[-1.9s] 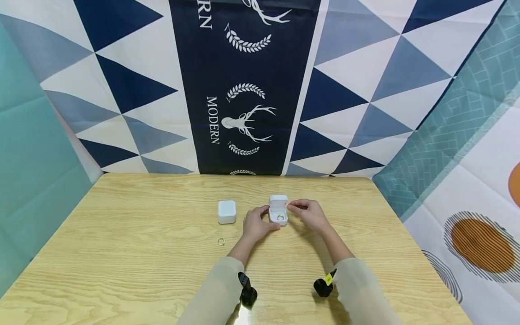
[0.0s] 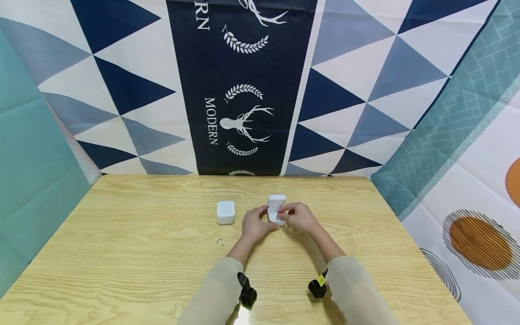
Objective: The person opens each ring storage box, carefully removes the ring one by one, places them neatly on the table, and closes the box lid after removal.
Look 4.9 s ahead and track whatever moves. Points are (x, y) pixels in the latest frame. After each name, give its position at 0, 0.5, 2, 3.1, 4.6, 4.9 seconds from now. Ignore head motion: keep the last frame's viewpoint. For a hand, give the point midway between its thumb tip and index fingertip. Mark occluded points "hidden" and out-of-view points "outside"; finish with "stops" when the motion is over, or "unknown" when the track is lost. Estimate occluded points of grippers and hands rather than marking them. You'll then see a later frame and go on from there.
small silver ring: (279, 218) (279, 218) (280, 216) (279, 219) (280, 228) (280, 229)
right hand: (287, 215) (286, 216) (286, 216) (287, 217) (288, 226) (288, 227)

